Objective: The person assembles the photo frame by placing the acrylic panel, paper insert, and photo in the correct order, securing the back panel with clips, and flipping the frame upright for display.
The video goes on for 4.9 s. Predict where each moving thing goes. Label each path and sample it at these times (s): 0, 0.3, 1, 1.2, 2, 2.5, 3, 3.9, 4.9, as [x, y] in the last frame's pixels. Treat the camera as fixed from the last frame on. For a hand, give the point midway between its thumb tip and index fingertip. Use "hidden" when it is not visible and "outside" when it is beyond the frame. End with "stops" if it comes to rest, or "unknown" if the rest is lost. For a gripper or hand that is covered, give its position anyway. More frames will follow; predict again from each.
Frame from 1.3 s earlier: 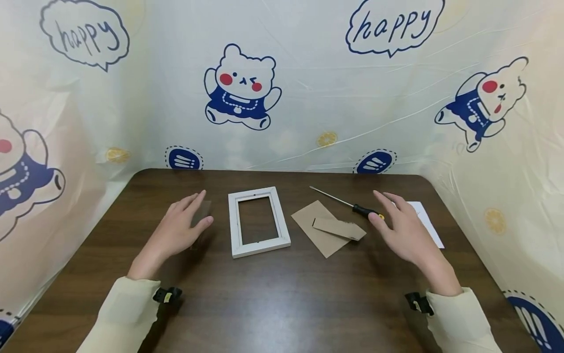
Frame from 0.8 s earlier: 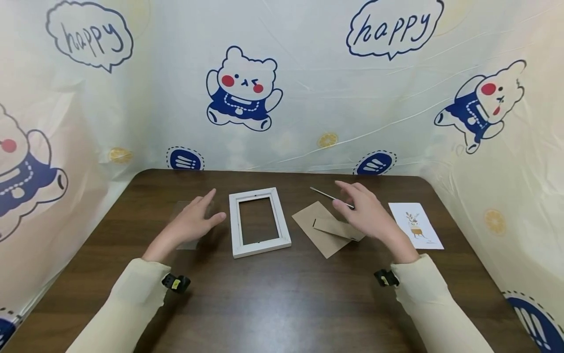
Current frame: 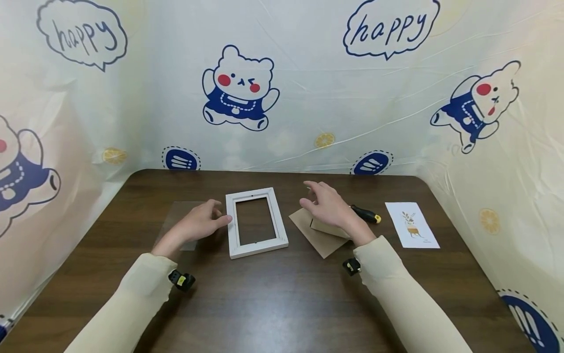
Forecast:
white photo frame: [256, 222] [256, 222] [257, 221] [257, 221] [257, 220] [259, 221] [263, 221] [272, 222] [277, 222]
brown cardboard back panel with stand: [322, 230] [322, 230] [322, 230] [322, 230] [322, 230] [322, 230] [322, 230] [333, 228] [337, 228]
left hand: [217, 211] [220, 213] [222, 216] [222, 215] [225, 215] [228, 213] [232, 213] [242, 211] [248, 212]
right hand: [295, 191] [288, 196] [273, 209] [271, 210] [270, 216] [272, 218] [276, 220] [285, 224] [290, 225]

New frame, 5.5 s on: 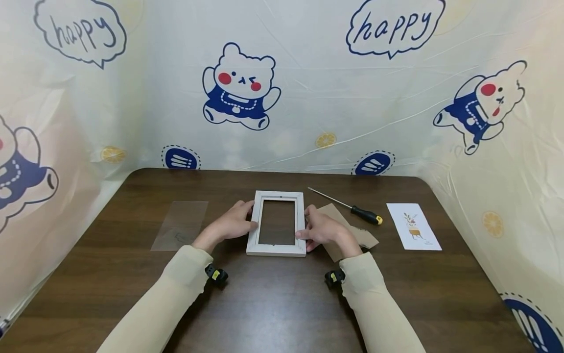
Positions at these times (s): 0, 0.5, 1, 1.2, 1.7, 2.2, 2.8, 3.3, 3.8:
left hand: [247, 211] [218, 202] [187, 207] [177, 210] [170, 219] [171, 221] [166, 219] [163, 214] [161, 214]

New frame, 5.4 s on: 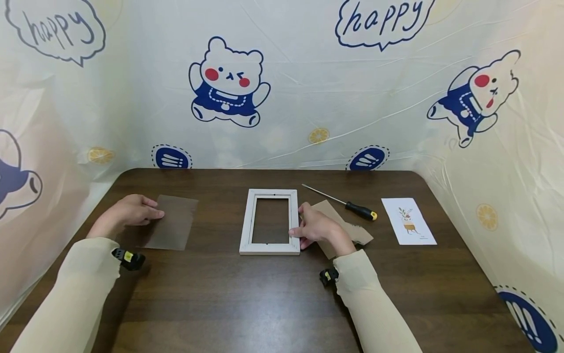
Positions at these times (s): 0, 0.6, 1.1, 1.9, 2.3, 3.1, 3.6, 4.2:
clear acrylic panel: hidden [177, 221] [185, 216] [206, 212] [220, 212] [241, 214] [250, 214] [256, 215]

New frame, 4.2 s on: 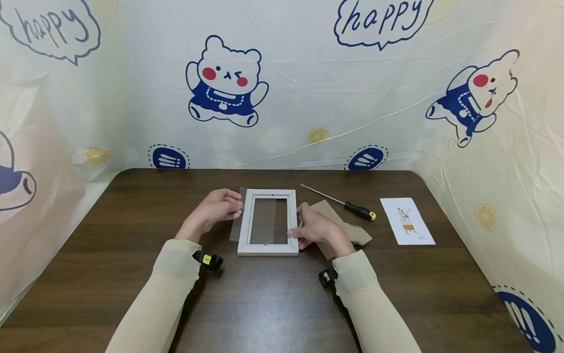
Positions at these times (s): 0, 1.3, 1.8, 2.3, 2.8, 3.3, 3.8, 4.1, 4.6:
clear acrylic panel: [255, 216] [267, 218] stops
left hand: [233, 202] [243, 202] stops

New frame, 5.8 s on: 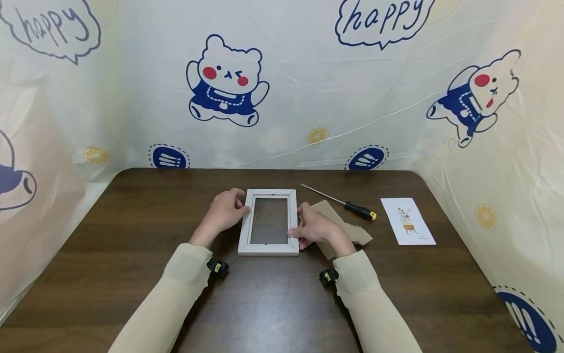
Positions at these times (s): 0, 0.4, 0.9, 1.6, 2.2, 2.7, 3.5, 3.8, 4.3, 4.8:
left hand: [238, 201] [236, 207] [238, 213] stops
right hand: [283, 224] [283, 224] [284, 224] [283, 224] [291, 213] [356, 193] [390, 212] [388, 216] stops

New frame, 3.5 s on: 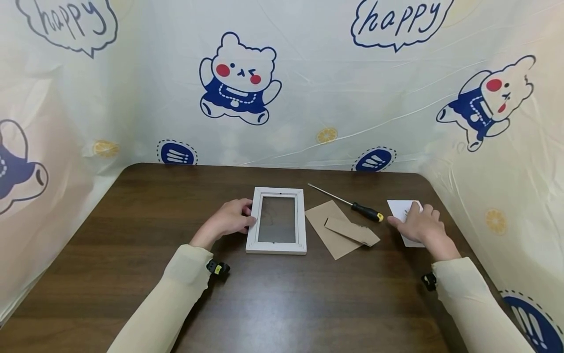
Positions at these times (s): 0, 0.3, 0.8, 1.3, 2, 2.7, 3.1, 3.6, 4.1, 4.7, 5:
white photo card with deer drawing: [414, 224] [414, 224] [412, 222] [412, 223] [412, 221] [415, 213] [404, 202] [378, 193] [343, 196] [319, 200] [308, 202]
right hand: [397, 214] [395, 218] [393, 216] [393, 217] [400, 222] [411, 201] [404, 192] [379, 185] [347, 190] [323, 195] [313, 197]

